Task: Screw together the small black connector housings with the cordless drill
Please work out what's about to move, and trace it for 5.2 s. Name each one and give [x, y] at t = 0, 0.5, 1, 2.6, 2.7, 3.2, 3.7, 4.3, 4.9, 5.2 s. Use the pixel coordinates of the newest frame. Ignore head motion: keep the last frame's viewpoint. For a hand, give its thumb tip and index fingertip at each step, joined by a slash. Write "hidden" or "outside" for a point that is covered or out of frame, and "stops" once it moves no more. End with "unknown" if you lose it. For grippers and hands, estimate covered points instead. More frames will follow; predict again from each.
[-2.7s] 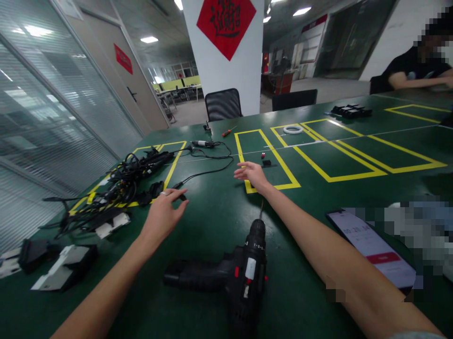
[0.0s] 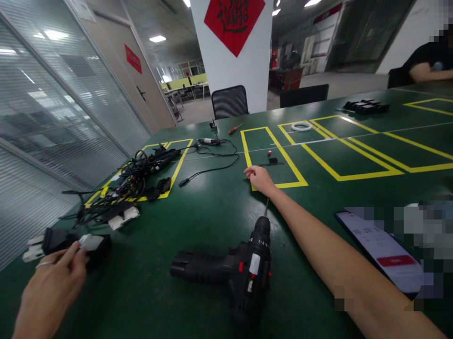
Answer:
black cordless drill: [243, 267] [243, 267] [243, 267] [245, 267] [246, 265] [238, 192] [290, 191] [278, 209] [274, 212] [275, 213]
black connector housing with white inserts: [91, 252] [113, 247] [128, 243] [224, 189] [224, 189] [224, 189] [231, 188] [231, 181] stops
right hand: [253, 176]/[244, 174] [252, 176]/[243, 174] [253, 175]/[243, 174] [245, 169]/[246, 165] [249, 167]/[250, 164] unknown

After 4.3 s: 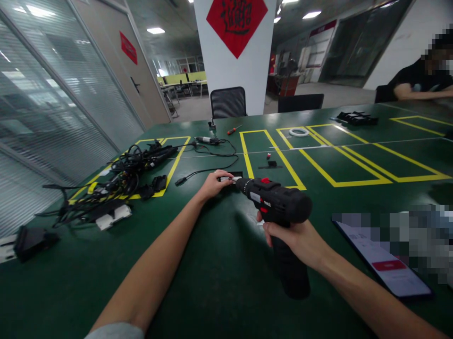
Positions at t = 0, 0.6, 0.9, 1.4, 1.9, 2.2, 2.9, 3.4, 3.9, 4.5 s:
black cordless drill: [280, 213] [275, 215] [276, 217] [272, 218] [274, 204] [277, 208] [276, 213] stops
right hand: [264, 228]/[260, 221] [261, 232]/[259, 225] [259, 233]/[259, 228] [254, 234]/[248, 225] [257, 218]/[256, 217] [259, 222]/[257, 222] [257, 226]/[256, 224] [257, 227]/[257, 228] [254, 229]/[254, 229] [259, 227]/[258, 225]

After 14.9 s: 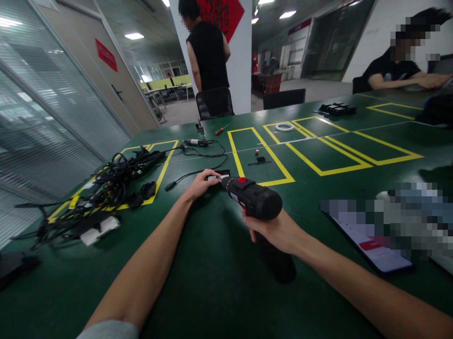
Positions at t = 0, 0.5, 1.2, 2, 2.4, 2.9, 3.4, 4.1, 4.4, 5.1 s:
right hand: [244, 223]/[244, 218] [244, 223]/[244, 217] [244, 223]/[243, 219] [244, 223]/[243, 218] [243, 223]/[243, 216] [244, 222]/[243, 218] [241, 223]/[240, 217] [245, 222]/[248, 226] [246, 221]/[249, 227] [246, 221]/[246, 223]

